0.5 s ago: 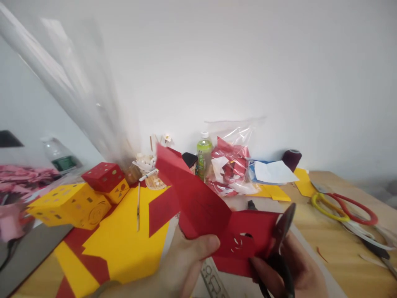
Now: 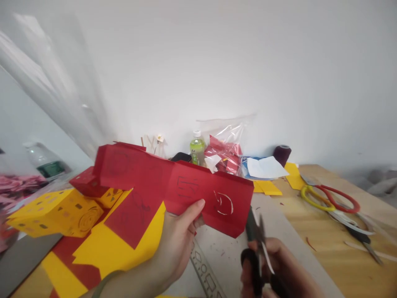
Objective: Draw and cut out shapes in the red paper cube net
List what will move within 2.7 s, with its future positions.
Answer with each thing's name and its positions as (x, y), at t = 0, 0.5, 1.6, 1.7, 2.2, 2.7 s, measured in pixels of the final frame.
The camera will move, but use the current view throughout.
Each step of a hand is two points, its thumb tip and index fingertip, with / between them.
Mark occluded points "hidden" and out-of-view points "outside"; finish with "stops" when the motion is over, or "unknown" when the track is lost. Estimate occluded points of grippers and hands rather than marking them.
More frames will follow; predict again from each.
red paper cube net: (171, 186) (184, 189) (179, 186) (180, 185) stops
left hand: (205, 197)/(197, 184) (216, 202)/(208, 191) (218, 205)/(207, 186) stops

